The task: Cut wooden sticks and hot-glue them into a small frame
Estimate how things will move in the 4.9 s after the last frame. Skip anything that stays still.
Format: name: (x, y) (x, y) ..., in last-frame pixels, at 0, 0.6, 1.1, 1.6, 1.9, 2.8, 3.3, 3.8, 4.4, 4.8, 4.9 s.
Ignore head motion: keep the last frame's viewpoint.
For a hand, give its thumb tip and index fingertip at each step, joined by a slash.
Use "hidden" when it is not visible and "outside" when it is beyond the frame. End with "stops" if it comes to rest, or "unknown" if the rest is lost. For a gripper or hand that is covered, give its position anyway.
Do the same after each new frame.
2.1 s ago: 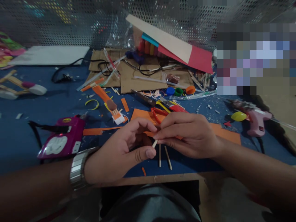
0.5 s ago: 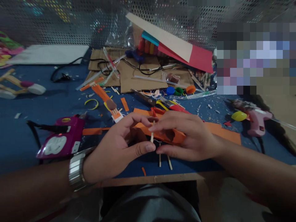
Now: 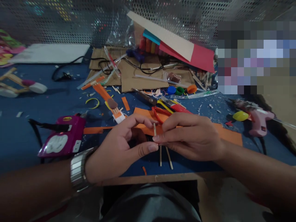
short wooden stick: (155, 131) (155, 132) (153, 123) (151, 127) (153, 133) (156, 135) (149, 135) (149, 134) (139, 124) stops
long orange paper sheet: (224, 136) (224, 136) (224, 136) (224, 136) (224, 136) (224, 136) (224, 136) (224, 136) (224, 136) (165, 130) (164, 129)
left hand: (160, 144)/(150, 129) (153, 129)/(147, 129) (150, 121)/(145, 127) (148, 118)/(139, 139) (145, 121)/(134, 144) (149, 128)/(136, 147) (152, 125)/(142, 143) (151, 126)/(141, 143) (143, 126)/(133, 138) stops
right hand: (159, 143)/(155, 142) (164, 135)/(163, 135) (174, 123)/(174, 130) (166, 127)/(176, 138) (164, 119)/(162, 126) (155, 132)/(166, 135) (160, 124)/(152, 124) (155, 129)/(161, 132) (161, 122)/(160, 114) (160, 139)/(148, 114) (162, 137)/(148, 116)

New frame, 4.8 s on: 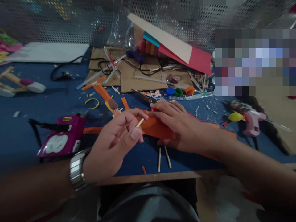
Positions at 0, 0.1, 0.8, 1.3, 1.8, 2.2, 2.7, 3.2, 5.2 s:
short wooden stick: (139, 124) (139, 124) (145, 130) (147, 133) (147, 132) (143, 146) (144, 150) (147, 147) hidden
long orange paper sheet: (164, 130) (163, 129) (181, 132) (177, 131) (177, 127) (189, 122) outside (153, 57) (153, 57)
curled orange paper piece: hidden hidden hidden hidden hidden (287, 115) (208, 30) (169, 77) (169, 77)
pink hot glue gun: (252, 118) (252, 118) (252, 118) (252, 118) (252, 118) (252, 118) (252, 118) hidden (278, 114)
red utility knife: (176, 108) (176, 108) (176, 108) (184, 113) (182, 110) (182, 112) (178, 105) stops
red-handled scissors: (158, 113) (158, 113) (158, 113) (163, 117) (163, 115) (163, 116) (160, 108) stops
yellow-handled pliers: (150, 100) (150, 100) (150, 100) (150, 100) (161, 106) (160, 108) (161, 100) stops
left hand: (142, 126)/(132, 138) (143, 127)/(133, 139) (153, 132)/(139, 141) (156, 136)/(142, 142) (157, 136)/(141, 140) (152, 158)/(137, 156) (154, 167)/(139, 161) (159, 155)/(143, 151) (166, 172)/(170, 145)
right hand: (159, 139)/(147, 115) (161, 137)/(147, 116) (189, 143)/(183, 144) (185, 142)/(174, 128) (190, 131)/(177, 126) (206, 120)/(198, 121) (220, 46)/(215, 41) (155, 88)/(151, 85) (258, 113)/(264, 108)

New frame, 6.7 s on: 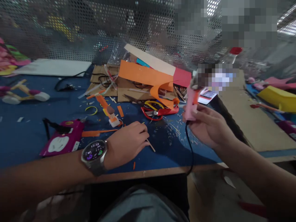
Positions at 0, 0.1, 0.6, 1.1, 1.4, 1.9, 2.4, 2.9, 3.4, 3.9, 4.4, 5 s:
short wooden stick: hidden hidden (143, 139) (143, 138) (143, 138) (147, 150) (151, 161) (150, 157) (143, 137) (144, 134) (145, 131) (150, 137)
short wooden stick: hidden hidden (144, 136) (144, 134) (144, 136) (143, 131) (143, 131) (152, 134) (153, 139) stops
short wooden stick: (151, 146) (151, 146) (151, 146) (151, 146) (151, 146) (151, 147) (150, 139) (154, 139) (154, 143) stops
pink hot glue gun: (193, 97) (175, 101) (156, 96) (165, 107) (166, 107) (168, 108) (167, 110) (167, 110) (168, 114) (169, 114) (167, 111) (167, 115)
left hand: (149, 143)/(148, 139) (148, 143)/(148, 138) (145, 142)/(147, 126) (145, 142)/(147, 125) (146, 143)/(147, 126) (148, 154)/(152, 146) (153, 161)/(156, 150) (153, 159)/(157, 145) (142, 141)/(143, 127) (141, 138)/(139, 131) (137, 140)/(144, 136) (148, 171)/(150, 172)
right hand: (189, 110)/(190, 106) (176, 113)/(176, 110) (167, 117)/(166, 110) (171, 130)/(162, 123) (170, 125)/(166, 120) (169, 126)/(167, 124) (172, 123)/(168, 124) (173, 123)/(167, 124) (172, 138)/(164, 131) (173, 137)/(164, 130) (172, 124)/(165, 127) (171, 126)/(168, 132)

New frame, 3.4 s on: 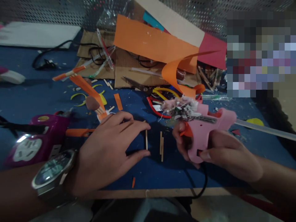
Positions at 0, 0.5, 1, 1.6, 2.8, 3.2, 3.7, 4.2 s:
short wooden stick: (147, 140) (148, 138) (150, 132) (157, 141) stops
pink hot glue gun: (203, 125) (204, 123) (208, 124) (209, 126) (201, 151) (199, 139) (198, 144) (200, 143)
left hand: (146, 146)/(148, 128) (144, 145)/(142, 136) (138, 149)/(148, 141) (152, 196)/(155, 190) outside outside outside outside
right hand: (197, 159)/(181, 140) (199, 158)/(180, 139) (198, 134)/(182, 132) (195, 136)/(185, 138) outside/(156, 180) (186, 203)/(164, 175) (185, 202)/(159, 171) (184, 195)/(174, 182)

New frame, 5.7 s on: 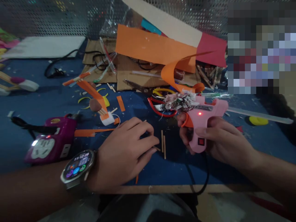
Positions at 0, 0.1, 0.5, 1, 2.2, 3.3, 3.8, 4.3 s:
short wooden stick: (157, 148) (158, 149) (151, 148) (150, 142) (150, 137) stops
pink hot glue gun: (201, 115) (201, 117) (209, 120) (210, 122) (202, 134) (205, 131) stops
left hand: (154, 146)/(157, 146) (151, 144)/(156, 149) (151, 150)/(155, 141) (150, 148)/(148, 132) (154, 149)/(141, 124) (156, 154)/(141, 128) (157, 153)/(143, 129) (156, 153)/(145, 126)
right hand: (191, 131)/(185, 129) (192, 124)/(184, 129) (194, 122)/(188, 131) (189, 126)/(195, 126) (180, 148)/(168, 131) (183, 147)/(169, 129) (184, 147)/(171, 130) (183, 144)/(171, 126)

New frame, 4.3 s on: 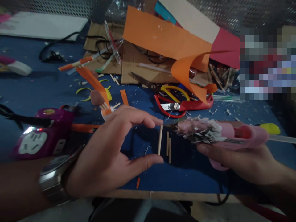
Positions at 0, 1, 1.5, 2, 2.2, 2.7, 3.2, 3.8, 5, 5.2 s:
pink hot glue gun: (225, 136) (224, 138) (227, 138) (226, 140) (228, 139) (230, 140) (231, 140) (232, 141) (233, 144) (233, 145)
left hand: (163, 158)/(154, 127) (163, 157)/(153, 127) (164, 161)/(154, 128) (163, 157)/(152, 128) (164, 161)/(153, 129) (167, 164)/(154, 130) (167, 164)/(155, 131) (165, 165)/(156, 132) (166, 166)/(156, 135) (166, 164)/(155, 134)
right hand: (193, 149)/(183, 129) (192, 151)/(181, 132) (195, 150)/(185, 131) (194, 153)/(184, 132) (193, 150)/(187, 132) (196, 152)/(187, 134) (195, 152)/(186, 132) (196, 154)/(186, 134) (200, 158)/(186, 140) (199, 158)/(183, 143)

